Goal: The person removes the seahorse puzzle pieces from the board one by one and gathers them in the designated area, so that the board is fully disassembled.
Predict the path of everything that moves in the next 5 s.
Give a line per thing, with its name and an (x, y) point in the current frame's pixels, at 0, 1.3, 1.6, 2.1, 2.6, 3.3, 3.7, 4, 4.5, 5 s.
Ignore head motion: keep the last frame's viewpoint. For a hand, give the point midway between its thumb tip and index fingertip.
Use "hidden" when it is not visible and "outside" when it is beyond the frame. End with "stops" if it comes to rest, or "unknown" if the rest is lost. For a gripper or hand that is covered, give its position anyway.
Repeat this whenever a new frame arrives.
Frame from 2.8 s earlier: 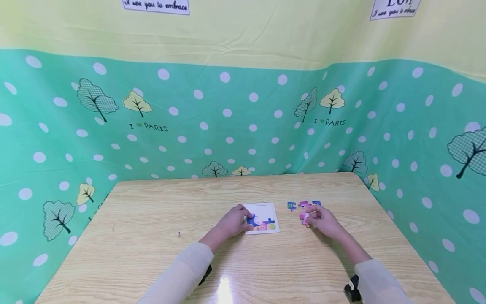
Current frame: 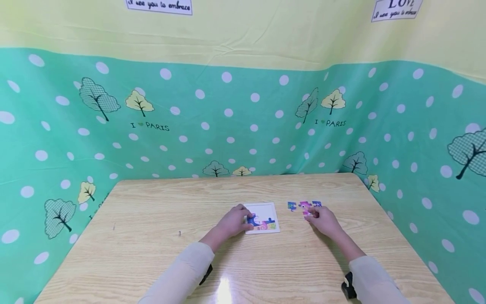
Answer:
right hand: (306, 216) (303, 213) (293, 213) (275, 213) (261, 215) (252, 217) stops

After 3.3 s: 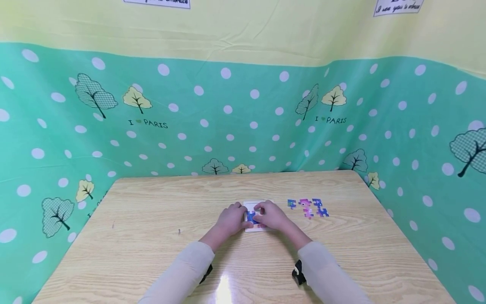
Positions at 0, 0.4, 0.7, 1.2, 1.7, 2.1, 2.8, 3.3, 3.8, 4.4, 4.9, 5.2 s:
blue puzzle piece with a white patch: (251, 216) (252, 216) (252, 216) (252, 215) (252, 215) (251, 216) (252, 215) (252, 214) (254, 213) (259, 212) (264, 212) (267, 213)
right hand: (251, 215) (251, 217) (251, 217) (251, 216) (253, 215) (253, 215) (254, 215) (254, 213) (255, 212) (261, 211) (265, 212) (268, 212)

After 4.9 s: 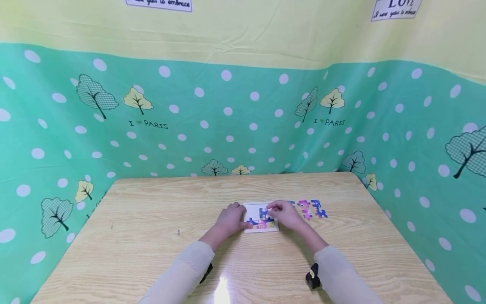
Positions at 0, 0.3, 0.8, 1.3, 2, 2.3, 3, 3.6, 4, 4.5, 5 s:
blue puzzle piece with a white patch: (264, 213) (266, 213) (271, 213) (275, 215) (281, 216) (284, 216) (290, 217) stops
right hand: (265, 213) (268, 213) (273, 213) (277, 214) (283, 215) (286, 216) (292, 216) stops

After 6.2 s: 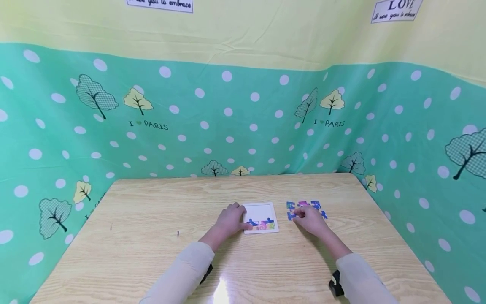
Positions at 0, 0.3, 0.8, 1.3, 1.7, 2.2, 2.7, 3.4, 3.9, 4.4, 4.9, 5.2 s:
right hand: (292, 217) (292, 217) (292, 217) (292, 216) (289, 215) (280, 217) (273, 219) (268, 222) (266, 224) stops

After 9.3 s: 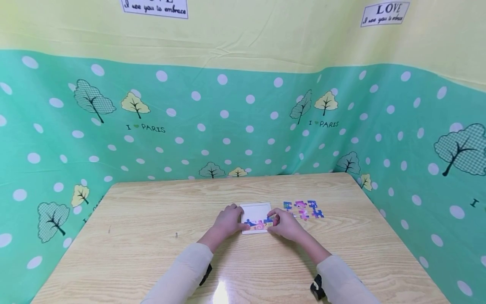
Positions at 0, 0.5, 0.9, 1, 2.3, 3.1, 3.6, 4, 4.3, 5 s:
blue and yellow corner puzzle piece: (269, 222) (269, 222) (268, 223) (268, 223) (275, 221) (284, 220) (289, 221) (292, 222) (296, 223) (304, 224)
right hand: (265, 225) (265, 225) (266, 225) (266, 225) (273, 221) (282, 219) (287, 219) (291, 219) (295, 220) (302, 222)

